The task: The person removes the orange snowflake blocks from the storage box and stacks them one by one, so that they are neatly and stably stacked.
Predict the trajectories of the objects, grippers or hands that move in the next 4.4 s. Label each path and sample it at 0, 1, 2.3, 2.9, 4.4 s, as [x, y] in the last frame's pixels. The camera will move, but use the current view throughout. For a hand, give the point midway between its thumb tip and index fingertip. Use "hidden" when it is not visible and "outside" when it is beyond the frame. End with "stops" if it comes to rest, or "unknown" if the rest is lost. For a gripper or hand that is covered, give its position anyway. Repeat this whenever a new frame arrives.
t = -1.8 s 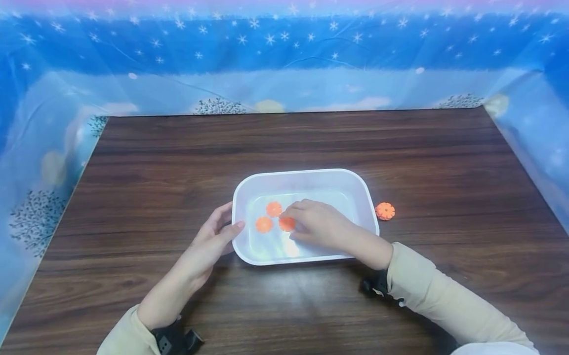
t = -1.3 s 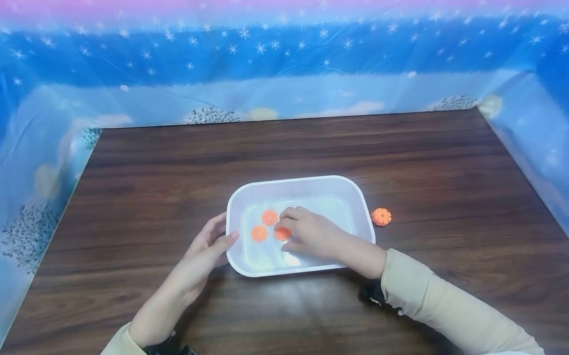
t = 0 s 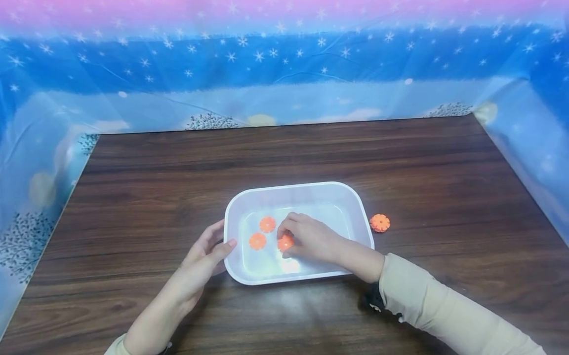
orange snowflake block: [285, 243] [288, 239] [343, 218] [382, 217] [381, 221]
right hand: [276, 244] [278, 239] [334, 219] [369, 217] [369, 222]

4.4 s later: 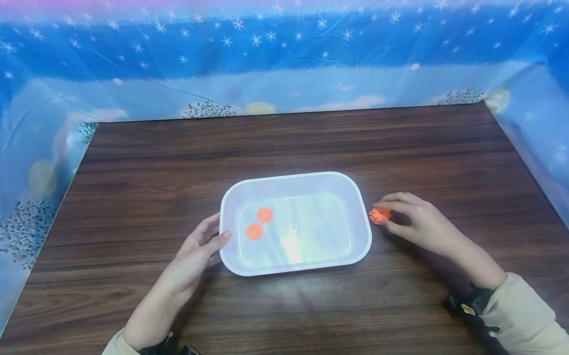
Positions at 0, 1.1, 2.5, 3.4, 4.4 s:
right hand: [369, 215] [367, 216] [339, 189] [268, 187] [257, 213]

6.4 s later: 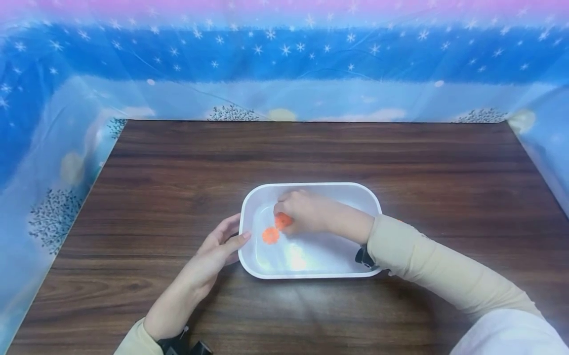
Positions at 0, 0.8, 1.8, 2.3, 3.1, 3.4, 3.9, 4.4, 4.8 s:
orange snowflake block: [284, 220] [287, 207] [343, 197] [378, 205] [402, 214] [402, 221] [402, 225] stops
right hand: [277, 221] [282, 209] [335, 202] [370, 207] [390, 217] [390, 222] [390, 226] stops

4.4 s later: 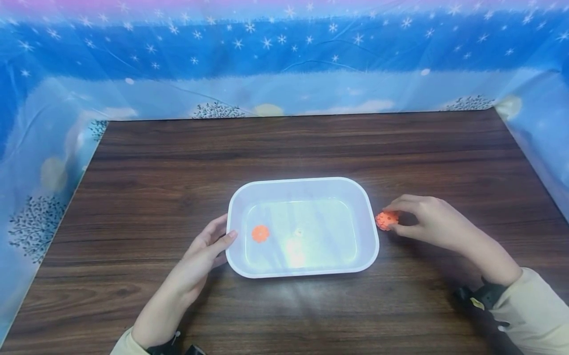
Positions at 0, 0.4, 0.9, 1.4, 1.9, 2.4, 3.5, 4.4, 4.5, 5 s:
right hand: [377, 220] [375, 220] [376, 220] [374, 215] [364, 194] [340, 175] [263, 193] [256, 233] stops

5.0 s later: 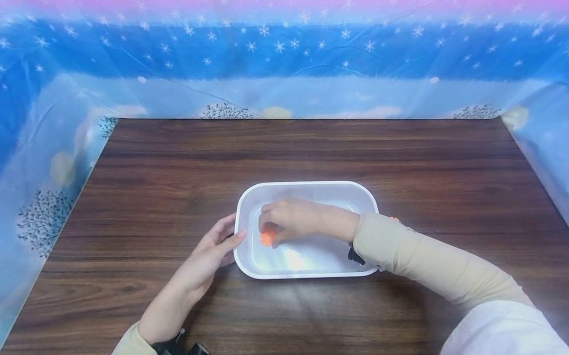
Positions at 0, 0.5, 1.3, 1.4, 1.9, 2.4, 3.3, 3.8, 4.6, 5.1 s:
orange snowflake block: [268, 237] [270, 236] [271, 236] [272, 237] [275, 237] [276, 235] [293, 213] [328, 192] [387, 195] [396, 212]
right hand: [265, 237] [266, 236] [268, 236] [270, 236] [272, 237] [273, 236] [289, 216] [323, 197] [377, 199] [386, 213]

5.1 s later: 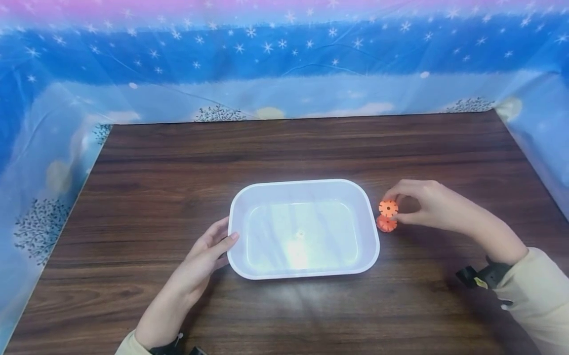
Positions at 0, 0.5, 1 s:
orange snowflake block: [389, 208] [391, 219] [389, 220]
right hand: [379, 210] [381, 220] [379, 222]

